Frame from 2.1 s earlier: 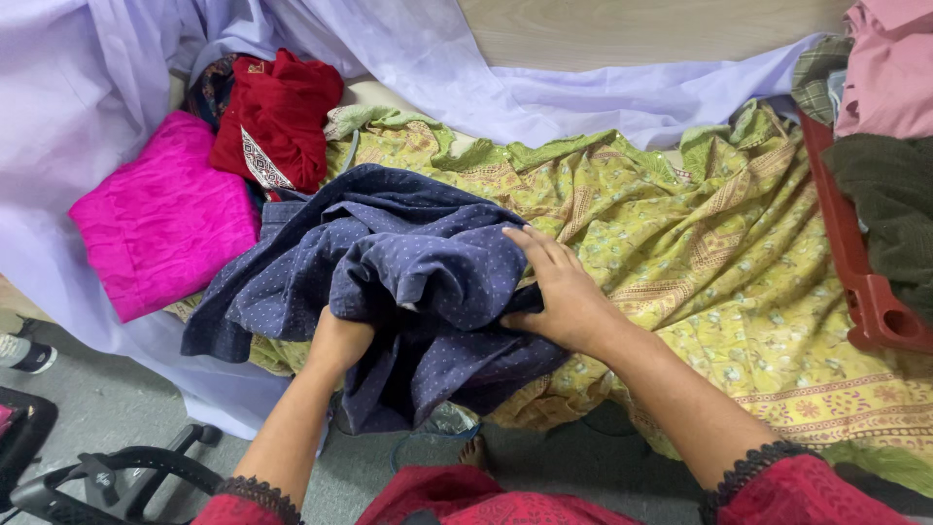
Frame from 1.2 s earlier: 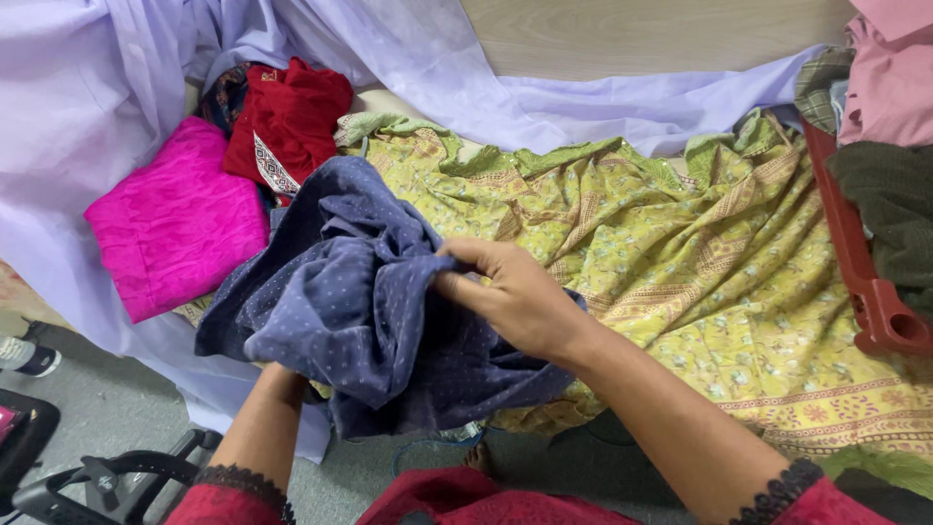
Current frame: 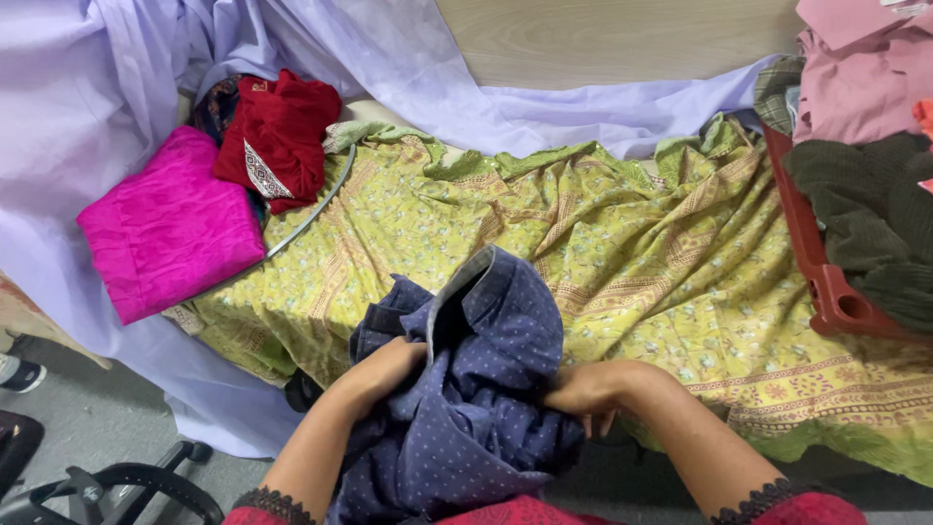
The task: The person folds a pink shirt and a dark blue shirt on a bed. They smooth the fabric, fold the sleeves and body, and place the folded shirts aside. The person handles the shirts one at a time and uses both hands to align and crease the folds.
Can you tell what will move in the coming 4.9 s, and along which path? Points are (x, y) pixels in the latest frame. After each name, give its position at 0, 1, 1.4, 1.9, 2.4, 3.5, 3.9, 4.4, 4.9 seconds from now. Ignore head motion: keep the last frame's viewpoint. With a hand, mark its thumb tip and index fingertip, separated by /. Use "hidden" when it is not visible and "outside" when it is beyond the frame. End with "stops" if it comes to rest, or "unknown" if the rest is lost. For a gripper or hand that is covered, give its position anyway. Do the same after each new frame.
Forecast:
dark blue dotted shirt: (459, 401) (489, 336) (517, 293) (522, 329) (518, 348) (519, 346) (519, 337) (524, 337) (525, 331)
left hand: (435, 351)/(449, 353) (466, 282)/(456, 294) (416, 207)/(409, 176) (463, 340)/(456, 271) (423, 333)/(433, 310) (427, 296)/(411, 255) (429, 312)/(380, 247) (411, 309)/(411, 304) (382, 295)/(354, 263)
right hand: (535, 405)/(552, 425) (571, 332)/(572, 307) (674, 200)/(657, 193) (632, 274)/(679, 214) (545, 361)/(610, 326) (613, 331)/(658, 299) (609, 341)/(628, 322) (638, 320)/(671, 307) (681, 321)/(704, 324)

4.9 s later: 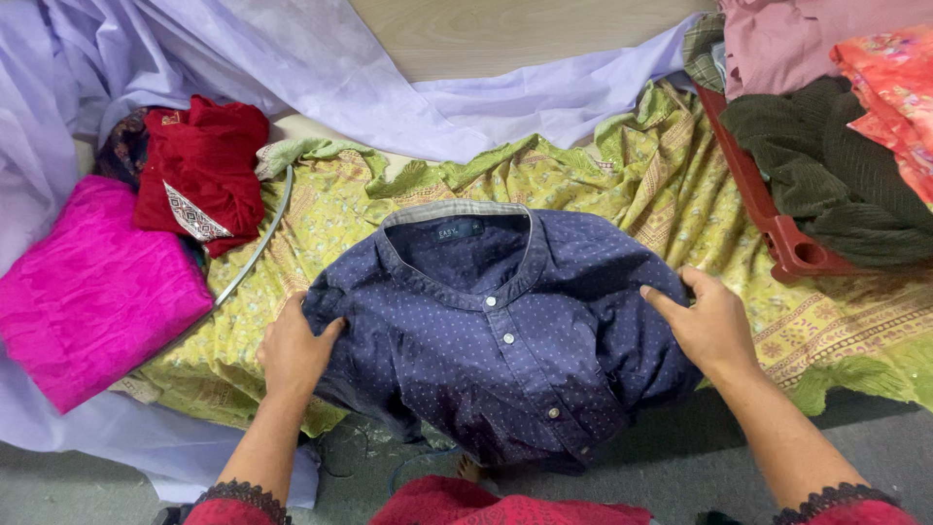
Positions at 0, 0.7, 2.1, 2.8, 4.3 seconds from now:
dark blue dotted shirt: (499, 332) (481, 275) (521, 284) (499, 239) (496, 259)
left hand: (339, 326)/(300, 297) (225, 133)/(238, 134) (374, 256)/(341, 227) (196, 88)/(192, 61) (374, 311)/(374, 321)
right hand: (647, 292)/(668, 289) (697, 125)/(688, 119) (683, 258)/(660, 256) (823, 5)/(801, 16) (624, 271)/(621, 278)

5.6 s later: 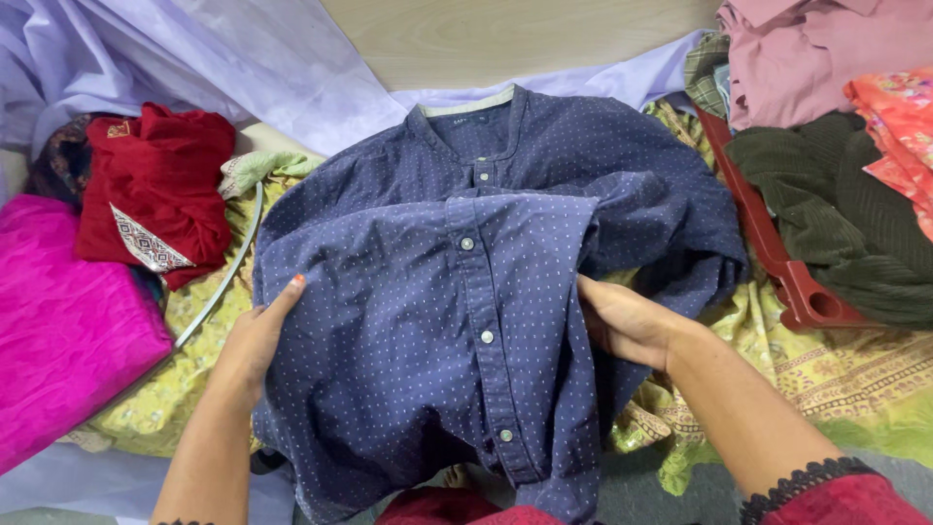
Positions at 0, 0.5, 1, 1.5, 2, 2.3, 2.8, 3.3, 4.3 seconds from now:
dark blue dotted shirt: (474, 299) (473, 282) (490, 277) (495, 282) (487, 284) (491, 292) (470, 275) (455, 257) (498, 248)
left hand: (295, 285)/(302, 308) (213, 247)/(218, 241) (235, 218)/(226, 202) (372, 393)/(395, 362) (349, 286)/(364, 296) (321, 295)/(347, 303) (328, 299)/(356, 315) (297, 288)/(333, 315) (322, 354)/(338, 339)
right hand: (562, 282)/(537, 302) (705, 168)/(680, 176) (775, 154)/(753, 156) (655, 427)/(653, 412) (573, 268)/(612, 237) (534, 248)/(548, 210) (456, 178)/(473, 147) (439, 139)/(455, 144) (508, 65)/(508, 7)

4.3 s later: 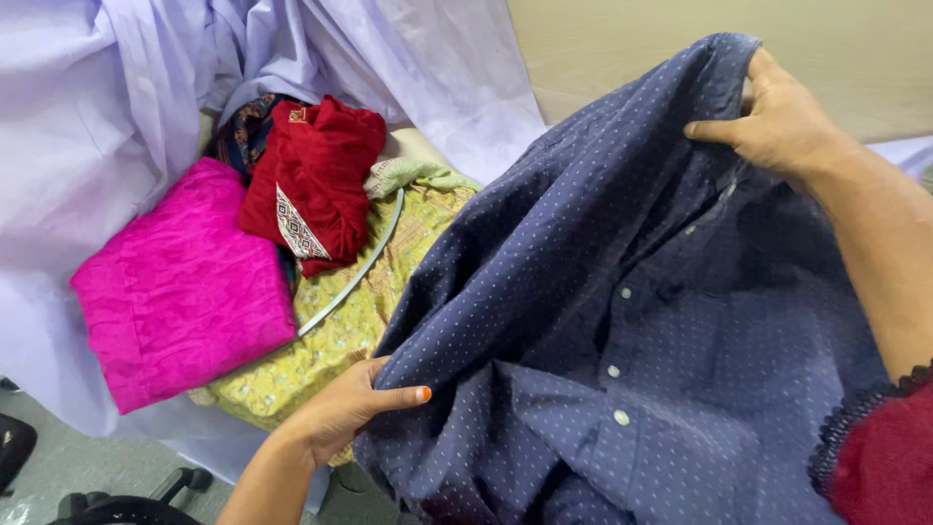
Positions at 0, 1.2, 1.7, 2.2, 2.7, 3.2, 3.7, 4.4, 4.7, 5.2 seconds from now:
dark blue dotted shirt: (641, 328) (648, 454) (645, 521) outside outside outside outside outside outside (585, 439)
left hand: (428, 394)/(437, 375) (444, 500)/(448, 479) (406, 460)/(422, 441) outside (174, 516)/(187, 492) (150, 417)/(172, 394) (100, 384)/(109, 379) (126, 464)/(124, 435) (111, 412)/(131, 389) (131, 60)/(137, 77)
right hand: (693, 133)/(708, 73) (760, 420)/(804, 342) (876, 503)/(854, 458) outside outside outside outside (672, 523)/(646, 503) outside outside

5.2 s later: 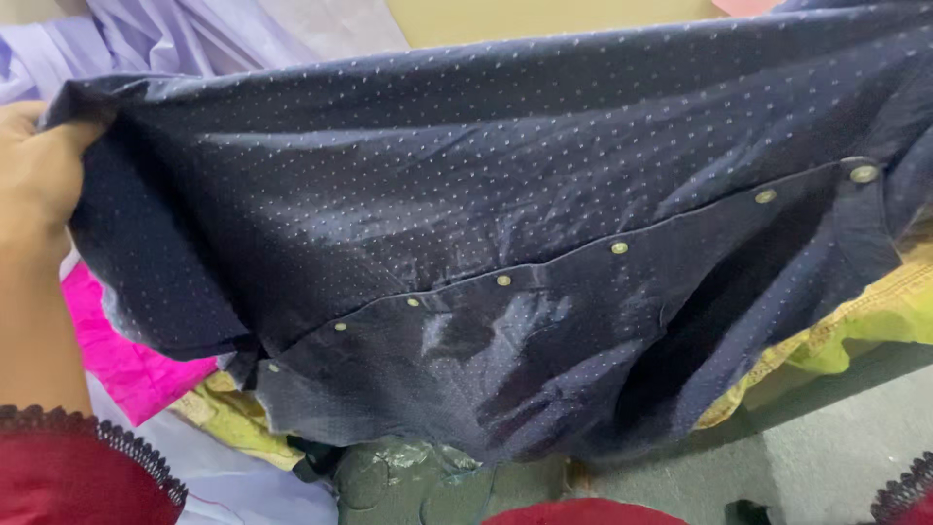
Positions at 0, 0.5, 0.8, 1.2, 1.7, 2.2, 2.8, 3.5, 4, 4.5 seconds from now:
dark blue dotted shirt: (496, 262) (524, 195) (533, 166) (533, 224) (525, 207) (525, 216) (531, 208) (539, 202) (553, 200) (553, 200)
left hand: (109, 114)/(112, 128) (211, 17)/outside (275, 26)/outside (353, 129)/(345, 127) (374, 218)/(317, 208) (314, 225)/(298, 238) (319, 185)/(321, 197) (269, 164)/(294, 183) (293, 161)/(299, 145) (343, 191)/(346, 177)
right hand: (893, 41)/(899, 14) outside outside (648, 118)/(671, 93) (645, 144)/(659, 141) (661, 136)/(663, 138) (661, 119)/(667, 104) (710, 93)/(693, 97) (734, 90)/(723, 81) (734, 95)/(725, 79)

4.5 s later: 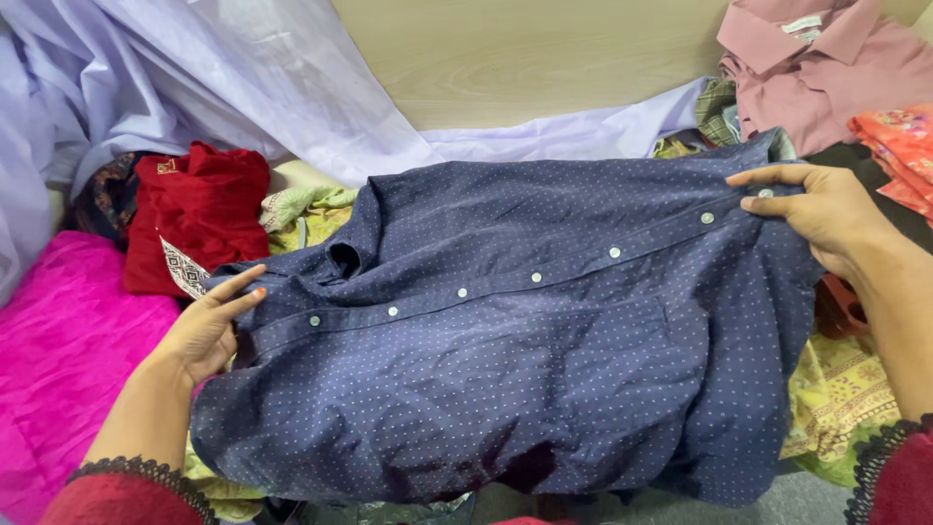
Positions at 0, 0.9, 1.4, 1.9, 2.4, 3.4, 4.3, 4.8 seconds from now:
dark blue dotted shirt: (518, 321) (481, 317) (502, 381) (443, 395) (356, 451) outside outside outside
left hand: (260, 294)/(269, 267) (70, 261)/(70, 227) (119, 333)/(101, 336) (240, 491)/(250, 386) outside outside unknown
right hand: (746, 207)/(735, 183) (822, 171)/(831, 130) (799, 338)/(798, 320) (536, 413)/(525, 372) (436, 436)/(418, 399) outside outside outside

